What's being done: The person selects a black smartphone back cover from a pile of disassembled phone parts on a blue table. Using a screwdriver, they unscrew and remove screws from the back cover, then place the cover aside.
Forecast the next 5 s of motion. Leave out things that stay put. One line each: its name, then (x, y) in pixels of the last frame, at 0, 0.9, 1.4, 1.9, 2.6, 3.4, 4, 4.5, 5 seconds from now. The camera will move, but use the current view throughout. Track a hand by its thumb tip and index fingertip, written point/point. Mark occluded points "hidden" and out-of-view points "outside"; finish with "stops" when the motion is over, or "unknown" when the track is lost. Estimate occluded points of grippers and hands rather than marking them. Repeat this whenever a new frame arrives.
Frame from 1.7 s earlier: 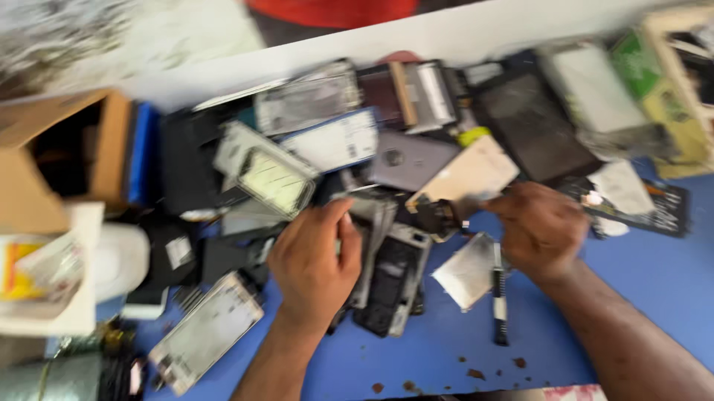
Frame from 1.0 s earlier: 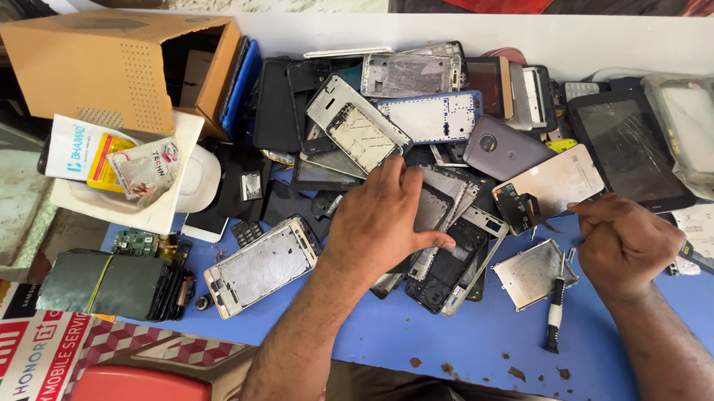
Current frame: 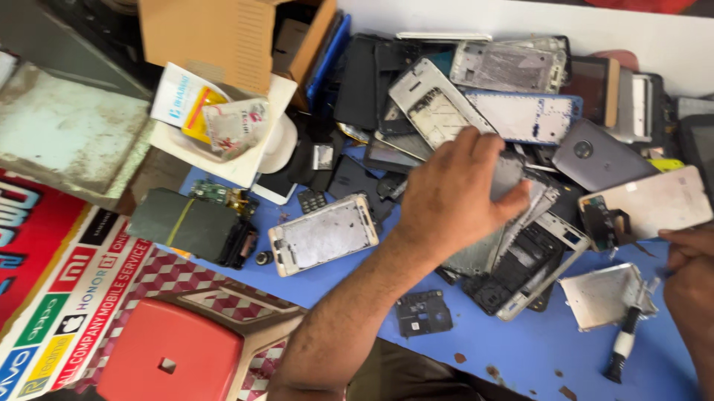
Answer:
black phone back cover: hidden (442, 201) (442, 201) (442, 201) (442, 201) (448, 217) (449, 225) (443, 208) (453, 172)
silver phone display frame with tape strips and orange flex cable: (489, 217) (645, 207) (648, 220) (711, 213) (691, 192) (638, 172) (595, 173) (602, 177) (603, 171)
left hand: (530, 185)/(494, 147) (579, 202)/(581, 181) (576, 222)/(599, 191) (560, 215)/(587, 166) (419, 188)/(439, 179) (424, 185)/(425, 187) (430, 203)/(422, 190) (428, 171)/(417, 170) (394, 126)/(380, 127)
right hand: (683, 237)/(665, 232) (679, 237)/outside (709, 229)/outside outside outside (713, 226)/(705, 210) (640, 253)/(622, 207) (615, 246)/(624, 200) (570, 308)/(581, 240)

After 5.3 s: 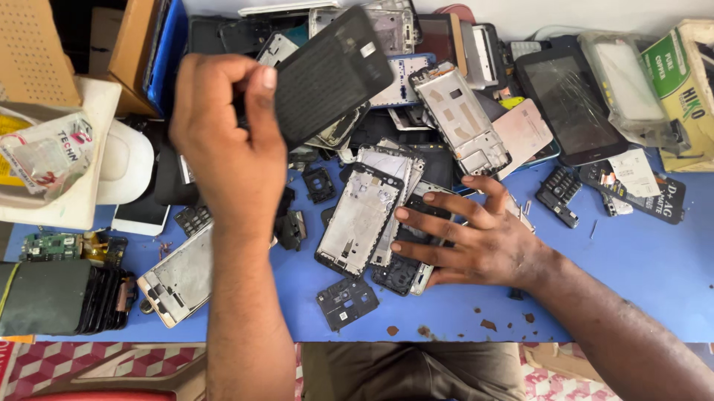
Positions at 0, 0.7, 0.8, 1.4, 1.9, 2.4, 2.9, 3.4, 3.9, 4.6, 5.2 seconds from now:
black phone back cover: (318, 80) (254, 74) (255, 83) (337, 89) (496, 180) (647, 203) (507, 91) (490, 86) (503, 82) (467, 110) (509, 86)
black and white screwdriver: (516, 255) (516, 255) (516, 255) (516, 255) (541, 258) outside (555, 213) (517, 242) (528, 236) (518, 249) (542, 201)
silver phone midframe with black rim: (359, 219) (316, 189) stops
worn silver phone midframe: (394, 192) (364, 169) stops
black phone inner frame: (409, 245) (354, 224) (334, 230) stops
silver hollow phone chassis: (430, 245) (379, 213) (363, 221) stops
left hand: (264, 71)/(254, 87) (239, 59)/(246, 78) (239, 58)/(251, 75) (287, 67)/(292, 91) (422, 140)/(426, 136) (510, 213)/(537, 156) (377, 148)/(454, 124) (360, 144)/(429, 119) (400, 141)/(439, 137) (423, 162)/(441, 161) (415, 161)/(451, 154)
right hand: (421, 288)/(393, 249) (370, 304)/(337, 252) (355, 333)/(321, 287) (372, 311)/(380, 256) (546, 283)/(540, 243) outside/(691, 219) (544, 210)/(540, 204) (500, 238)/(501, 231) (503, 230)/(504, 220) (487, 241)/(491, 218) (518, 222)/(510, 189)

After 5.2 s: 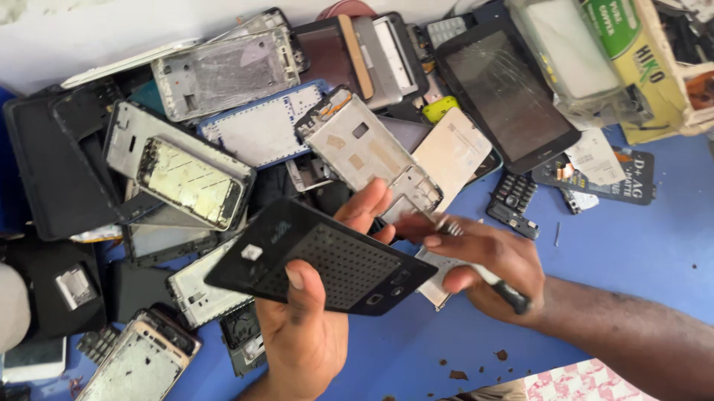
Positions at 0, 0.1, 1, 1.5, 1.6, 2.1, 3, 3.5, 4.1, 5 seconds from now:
black phone back cover: (324, 262) (336, 263) (477, 310) (525, 335) (529, 341) (477, 341) (454, 301) stops
black and white screwdriver: (474, 262) (486, 250) (510, 229) (682, 381) (668, 365) (584, 346) (573, 319) (551, 298) (549, 371) (536, 390)
left hand: (296, 273)/(356, 223) (326, 285)/(371, 227) (447, 349)/(421, 333) (453, 357)/(417, 355) (461, 362)/(436, 351) (432, 386)/(443, 292) (453, 346)/(435, 290) (454, 349)/(443, 272) (453, 349)/(448, 271) (450, 362)/(450, 268)
right hand: (454, 286)/(440, 241) (468, 274)/(443, 240) (470, 264)/(465, 233) (625, 348)/(646, 309) (591, 330)/(636, 311) (520, 315)/(536, 294) (561, 289)/(513, 279) (514, 280)/(513, 263) (563, 375)/(532, 331) outside/(520, 372)

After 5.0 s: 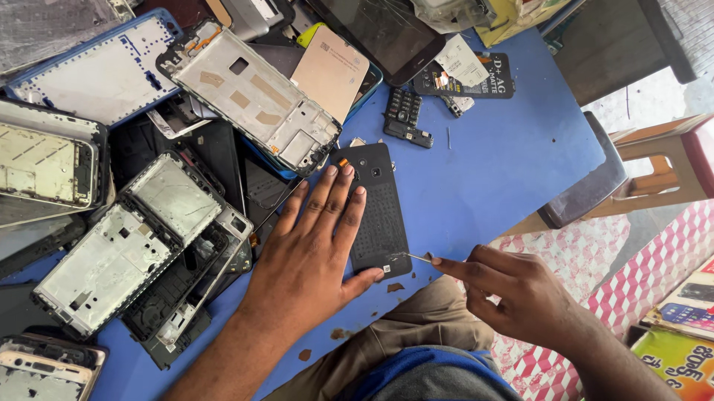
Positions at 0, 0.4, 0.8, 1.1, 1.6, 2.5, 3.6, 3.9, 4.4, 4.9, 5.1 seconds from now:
black and white screwdriver: (452, 267) (447, 270) (444, 262) (441, 265) (442, 262) (413, 264) (444, 243) (453, 237) (454, 222) (454, 245) (458, 221)
left hand: (379, 274)/(355, 187) (381, 275)/(365, 188) (387, 274)/(364, 191) (389, 274)/(362, 192) (387, 272)/(361, 195) (360, 172)/(364, 170) (372, 271)/(359, 195) (382, 272)/(368, 192) stops
right hand: (473, 288)/(439, 261) (457, 287)/(434, 262) (454, 283)/(430, 257) (449, 286)/(434, 262) (445, 276)/(429, 255) (425, 280)/(419, 277) (430, 248)/(438, 246) (438, 248)/(426, 243) (439, 228)/(429, 220) (433, 256)/(430, 250) (443, 231)/(431, 217)

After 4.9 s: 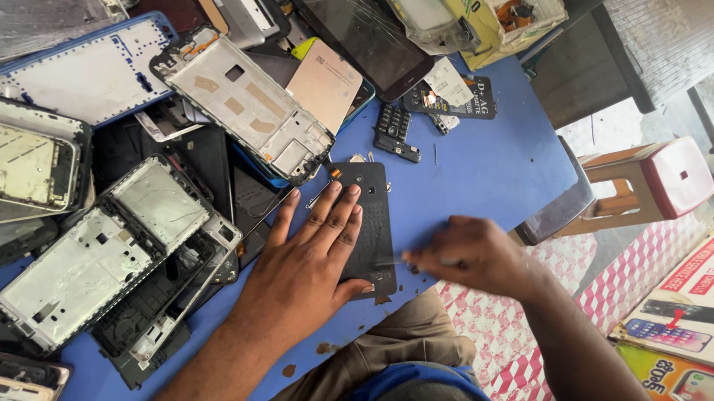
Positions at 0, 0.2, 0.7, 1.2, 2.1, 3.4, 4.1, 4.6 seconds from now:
black and white screwdriver: (437, 261) (441, 237) (433, 265) (431, 257) (423, 288) (422, 290) (424, 287) (425, 276)
right hand: (417, 271)/(414, 266) (427, 247)/(416, 233) (420, 267)/(411, 253) (418, 265)/(413, 252) (416, 293)/(404, 279) (421, 294)/(409, 280) (420, 289)/(406, 277) (415, 278)/(411, 271)

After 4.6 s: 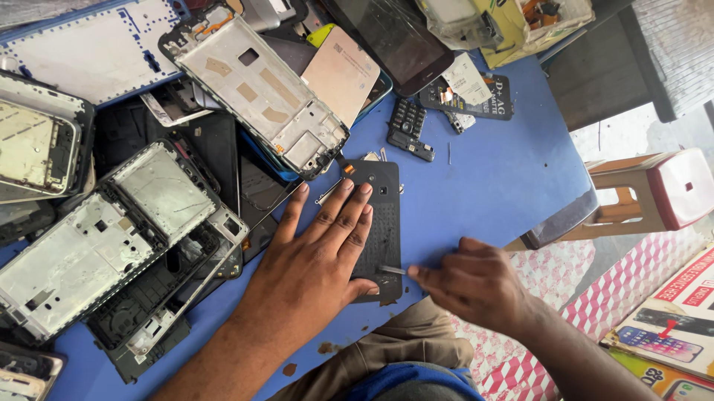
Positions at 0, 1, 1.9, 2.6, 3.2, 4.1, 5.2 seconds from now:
black and white screwdriver: (431, 278) (442, 246) (439, 251) (441, 233) (417, 237) (420, 226) (422, 224)
left hand: (377, 293)/(365, 209) (374, 290)/(364, 208) (371, 293)/(363, 208) (369, 290)/(363, 210) (362, 288)/(368, 212) stops
right hand: (420, 281)/(417, 273) (430, 254)/(424, 245) (420, 252)/(416, 252) (425, 243)/(426, 235) (424, 240)/(396, 234) (421, 246)/(404, 226) (423, 240)/(406, 222)

